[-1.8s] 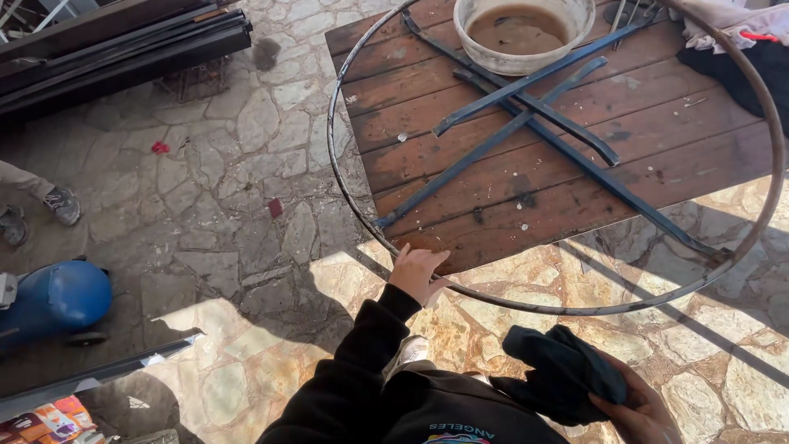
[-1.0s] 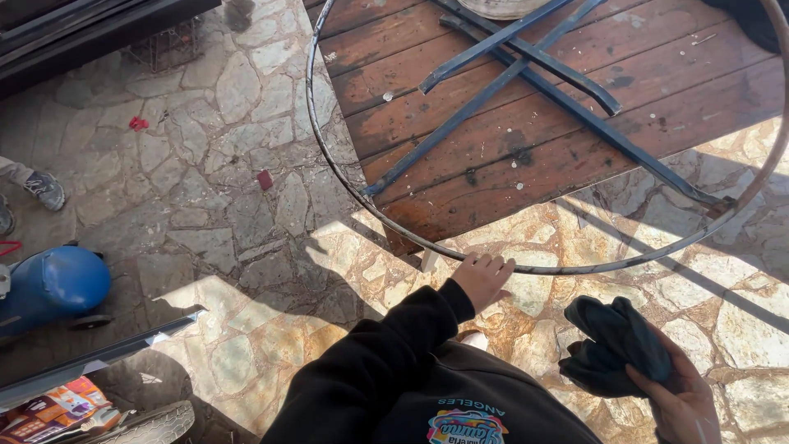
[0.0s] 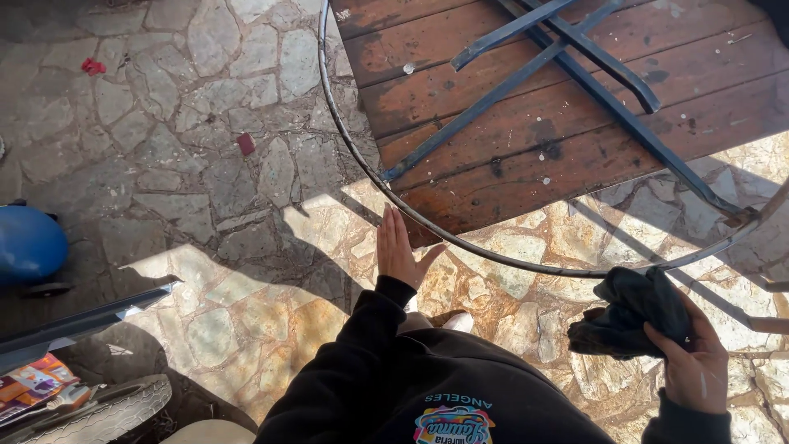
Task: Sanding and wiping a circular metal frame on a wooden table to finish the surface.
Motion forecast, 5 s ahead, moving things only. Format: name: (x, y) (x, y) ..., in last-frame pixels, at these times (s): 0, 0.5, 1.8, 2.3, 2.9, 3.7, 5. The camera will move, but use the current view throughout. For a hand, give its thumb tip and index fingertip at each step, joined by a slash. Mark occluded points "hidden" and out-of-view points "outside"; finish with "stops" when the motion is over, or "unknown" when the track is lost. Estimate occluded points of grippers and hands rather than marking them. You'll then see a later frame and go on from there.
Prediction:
dark teal rag: (631, 316) (595, 309) (550, 259) (550, 260) (545, 260) (550, 263) (513, 245)
left hand: (446, 250)/(399, 209) (409, 185)/(358, 166) (382, 167)/(340, 127) (372, 177)/(345, 131) (372, 149)/(344, 108) (277, 199)/(358, 184) (403, 205)/(379, 171)
right hand: (644, 330)/(675, 293) (610, 318)/(637, 279) (552, 287)/(551, 244) (549, 290)/(549, 247) (547, 289)/(547, 246) (546, 282)/(552, 245) (528, 268)/(507, 247)

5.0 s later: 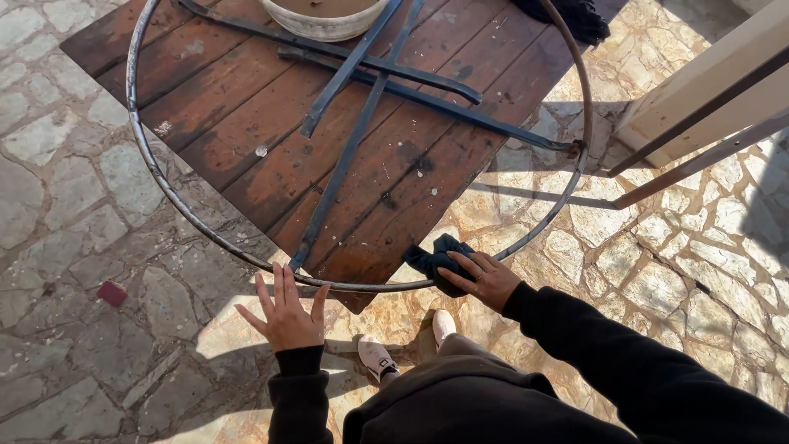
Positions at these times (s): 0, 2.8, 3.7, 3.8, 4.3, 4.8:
circular metal frame with legs: (364, 99) (413, 100) (393, 108) (389, 112) (378, 119) (365, 115)
dark teal rag: (441, 264) (456, 294) (380, 306) (366, 316) (315, 323) (466, 343)
left hand: (328, 286)/(286, 267) (428, 290)/(421, 308) (347, 298)/(344, 309) (331, 305)/(330, 314) (285, 303)/(278, 316) (435, 328)/(426, 319)
right hand: (463, 275)/(439, 269) (599, 126)/(606, 123) (536, 211)/(535, 209) (527, 223)/(524, 219) (516, 240)/(520, 261) (570, 104)/(572, 143)

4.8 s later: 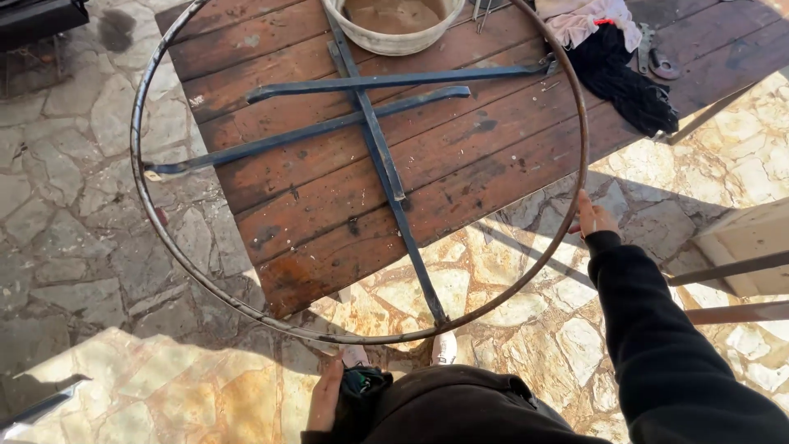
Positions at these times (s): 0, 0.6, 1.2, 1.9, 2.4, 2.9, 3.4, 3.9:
circular metal frame with legs: (364, 136) (361, 132) (363, 144) (344, 137) (358, 134) stops
dark teal rag: (362, 388) (334, 365) (249, 350) (213, 315) (231, 276) (465, 311) (616, 184) hidden
left hand: (335, 360)/(340, 348) (300, 333)/(307, 352) (220, 312)/(226, 321) (177, 291)/(182, 302) (224, 299)/(204, 273) (342, 332)/(330, 284) (364, 277)/(334, 251) (408, 287)/(367, 276)
right hand: (577, 187)/(571, 229) (533, 226)/(538, 262) (484, 289)/(477, 325) (452, 296)/(446, 340) (441, 351)/(470, 281) (456, 325)/(480, 281) (622, 187)/(639, 138) (484, 39)/(484, 28)

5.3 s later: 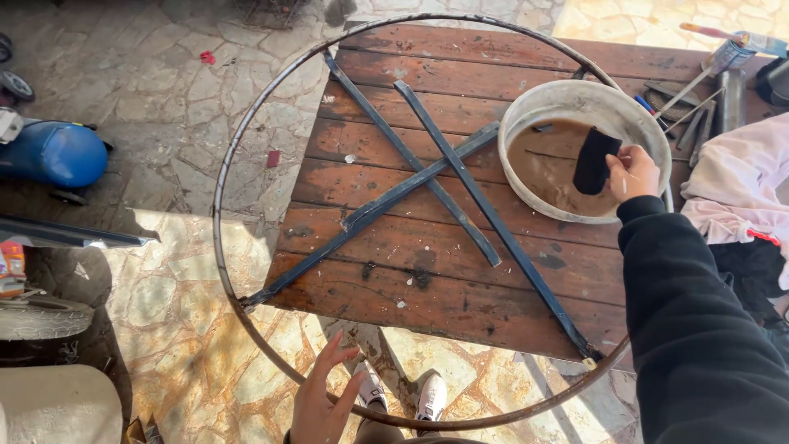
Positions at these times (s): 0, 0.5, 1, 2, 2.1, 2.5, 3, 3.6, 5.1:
circular metal frame with legs: (438, 203) (438, 203) (438, 203) (438, 203) (438, 203) (415, 201) (418, 195) stops
dark sandpaper sheet: (595, 160) (599, 229) (605, 319) (504, 423) (504, 426) (560, 413) (572, 391) (544, 407) (556, 403)
left hand: (360, 372)/(342, 331) (283, 399)/(267, 361) (217, 390)/(221, 361) (336, 432)/(338, 382) (338, 431)/(338, 383) (342, 429)/(338, 387) (343, 422)/(340, 387) (347, 413)/(339, 382) (345, 414)/(336, 382)

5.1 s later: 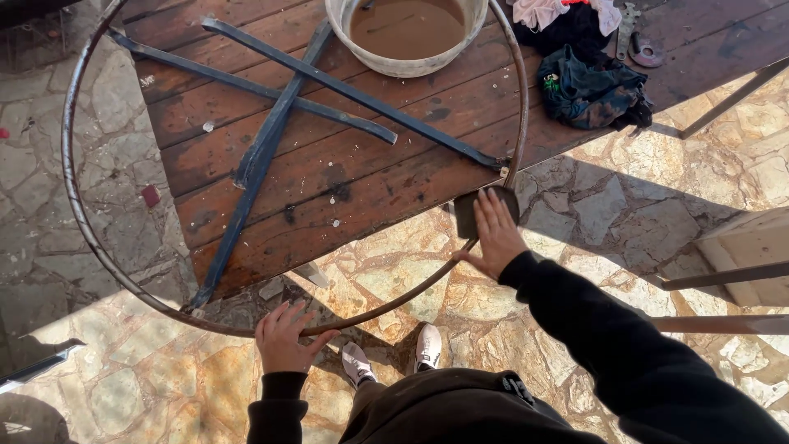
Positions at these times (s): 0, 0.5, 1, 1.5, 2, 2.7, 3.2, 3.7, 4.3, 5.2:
dark sandpaper sheet: (485, 212) (464, 250) (450, 262) (484, 216) (442, 267) (457, 264) (288, 340) (204, 338) (167, 313) (221, 344)
left hand: (334, 333)/(312, 317) (337, 334)/(314, 316) (337, 334)/(314, 317) (338, 333)/(313, 314) (339, 333)/(314, 316) (327, 353)/(288, 327) (242, 421)/(203, 413) outside outside outside
right hand: (446, 261)/(471, 204) (427, 315)/(446, 244) (438, 307)/(449, 252) (461, 255)/(479, 198) (418, 329)/(432, 262) (443, 322)/(444, 259) (311, 399)/(272, 343) (229, 399)/(190, 343) (202, 370)/(162, 320) (233, 397)/(204, 347)

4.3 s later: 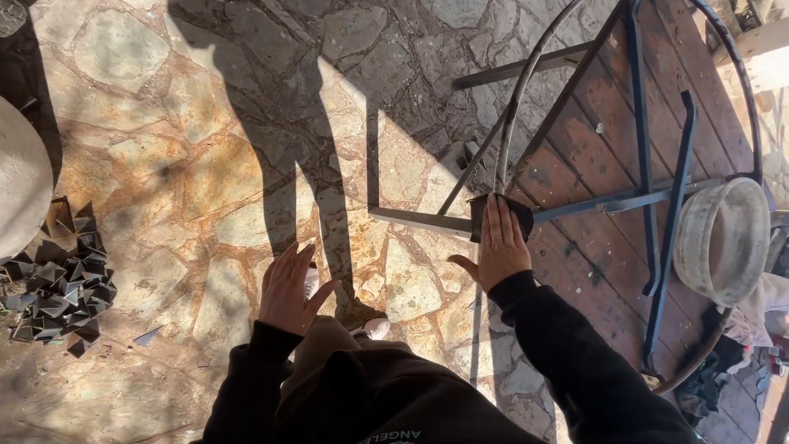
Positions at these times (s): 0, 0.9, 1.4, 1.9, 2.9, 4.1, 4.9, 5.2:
dark sandpaper sheet: (501, 218) (510, 289) (504, 248) (502, 233) (561, 361) (639, 408) (663, 408) (649, 411)
left hand: (338, 283)/(312, 247) (331, 280)/(309, 238) (324, 280)/(292, 231) (369, 270)/(354, 220) (414, 291)/(419, 254) (485, 363)/(488, 344) (525, 401)/(529, 381) (550, 411)/(556, 393)
right hand: (450, 270)/(488, 214) (456, 319)/(494, 272) (458, 278)/(507, 232) (458, 265)/(506, 223) (522, 352)/(572, 353) (593, 411)/(624, 389) (629, 416)/(662, 396) (622, 418)/(657, 396)

